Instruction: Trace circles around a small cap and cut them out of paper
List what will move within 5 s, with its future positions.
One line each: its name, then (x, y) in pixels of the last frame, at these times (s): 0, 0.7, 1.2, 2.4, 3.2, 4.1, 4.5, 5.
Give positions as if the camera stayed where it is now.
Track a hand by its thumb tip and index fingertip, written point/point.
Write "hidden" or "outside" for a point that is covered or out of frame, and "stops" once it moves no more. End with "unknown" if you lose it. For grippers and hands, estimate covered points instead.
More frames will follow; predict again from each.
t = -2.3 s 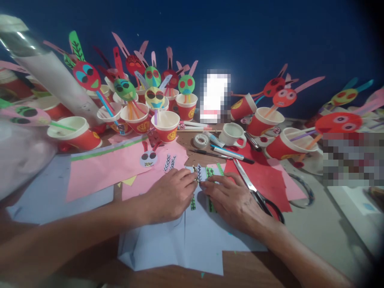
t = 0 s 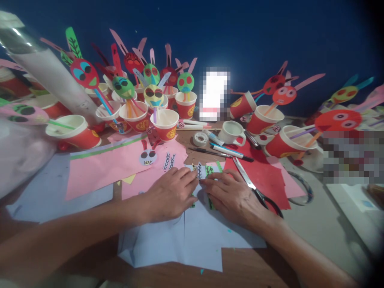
right hand: (213, 191)/(204, 191) (212, 191)/(205, 192) (212, 191)/(206, 192) (212, 192)/(206, 193) (213, 191)/(206, 193) (209, 192)/(202, 178) (204, 197)/(200, 180) (204, 194)/(201, 181)

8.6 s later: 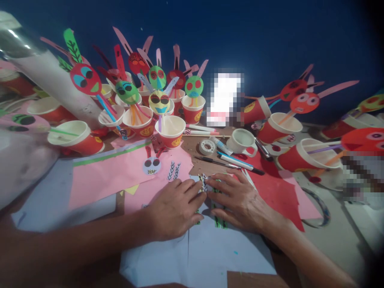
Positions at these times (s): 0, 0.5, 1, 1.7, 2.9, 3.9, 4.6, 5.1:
paper bunny face with red ears: (152, 166) (152, 166) (152, 166) (152, 166) (152, 166) (152, 166) (151, 168) (152, 174)
left hand: (204, 215)/(205, 196) (205, 216)/(204, 197) (204, 215)/(203, 197) (203, 213)/(205, 196) (173, 173)/(183, 174) (136, 168)/(140, 162) (147, 168)/(141, 166) (145, 171)/(144, 172)
right hand: (212, 209)/(208, 198) (211, 209)/(208, 198) (246, 183)/(238, 170) (237, 203)/(230, 192) (203, 182)/(196, 177) (180, 164)/(175, 166) (196, 182)/(185, 181) (188, 188)/(182, 188)

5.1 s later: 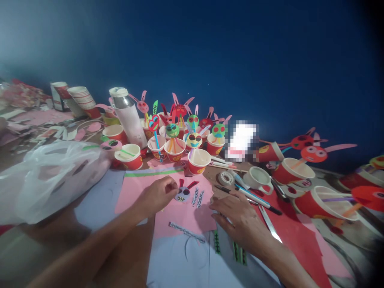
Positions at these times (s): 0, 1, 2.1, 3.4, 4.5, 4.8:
black-handled scissors: (280, 241) (280, 241) hidden (280, 247) (259, 254) (249, 256)
paper bunny face with red ears: (182, 194) (184, 196) (175, 185) (174, 184) (174, 184) (174, 190)
long patterned paper stick: (187, 232) (187, 232) (204, 199) stops
left hand: (178, 190)/(176, 191) (184, 194)/(180, 198) (173, 186)/(176, 185) (201, 268)/(196, 267) (174, 200)/(178, 200) (171, 202)/(171, 207)
right hand: (215, 212)/(210, 210) (213, 208)/(213, 218) (223, 203)/(222, 203) (274, 235)/(274, 227) (252, 250)/(253, 260) (239, 253)/(239, 259)

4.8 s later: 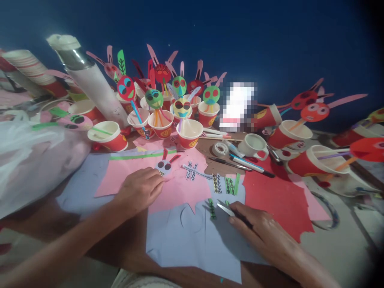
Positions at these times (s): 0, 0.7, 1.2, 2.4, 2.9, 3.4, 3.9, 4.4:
black-handled scissors: (241, 218) (267, 203) (267, 203) (267, 203) (267, 203) (267, 220) (263, 215) (258, 213)
pink paper sheet with green stripe: (133, 174) (130, 202) (130, 195) (133, 197) (134, 198) (156, 190) (164, 187) (167, 181)
paper bunny face with red ears: (164, 167) (166, 182) (166, 181) (167, 181) (167, 182) (182, 179) (190, 180) (190, 177)
long patterned paper stick: (197, 173) (197, 173) hidden (225, 174) (240, 174) stops
pink paper scrap: (181, 189) (178, 162) (176, 159) (176, 152) stops
pale blue patterned paper ear: (188, 170) (188, 170) (187, 166) (223, 170) (231, 173) stops
pale blue patterned paper ear: (194, 172) (194, 172) hidden (226, 174) (236, 176) stops
left hand: (161, 180)/(162, 184) (169, 199)/(167, 210) (169, 199)/(168, 208) (168, 199)/(166, 209) (168, 199)/(166, 210) (185, 195)/(183, 202) (189, 201)/(187, 210) (187, 204)/(188, 204)
right hand: (232, 216)/(232, 221) (212, 190)/(203, 189) (197, 180)/(184, 173) (240, 196)/(220, 189) (247, 205)/(225, 196) (250, 214)/(228, 205) (244, 212)/(224, 205) (238, 212)/(219, 207)

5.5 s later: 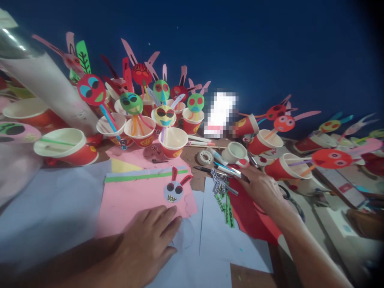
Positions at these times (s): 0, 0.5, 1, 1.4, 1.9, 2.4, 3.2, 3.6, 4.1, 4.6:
black-handled scissors: (249, 181) (243, 173) (249, 168) (237, 194) (201, 255) (251, 260) (244, 262) (255, 249) (231, 229) (224, 230)
clear glue tube: (219, 158) (219, 158) (217, 157) (211, 178) (175, 237) (174, 214) (185, 216) (182, 214) (179, 212) (183, 220)
left hand: (176, 246)/(181, 224) (174, 238)/(181, 223) (171, 238)/(179, 225) (168, 233)/(179, 217) (173, 248)/(179, 235) (175, 220)/(180, 210) (190, 224)/(187, 216) (188, 222)/(188, 211) (185, 219)/(187, 211) (183, 213)/(184, 207)
right hand: (241, 176)/(238, 175) (232, 166)/(228, 162) (222, 161)/(225, 161) (220, 190)/(218, 182) (193, 252)/(181, 237) (240, 219)/(225, 229) (227, 231)/(213, 226) (237, 213)/(221, 214) (220, 223)/(214, 219) (213, 228)/(214, 222)

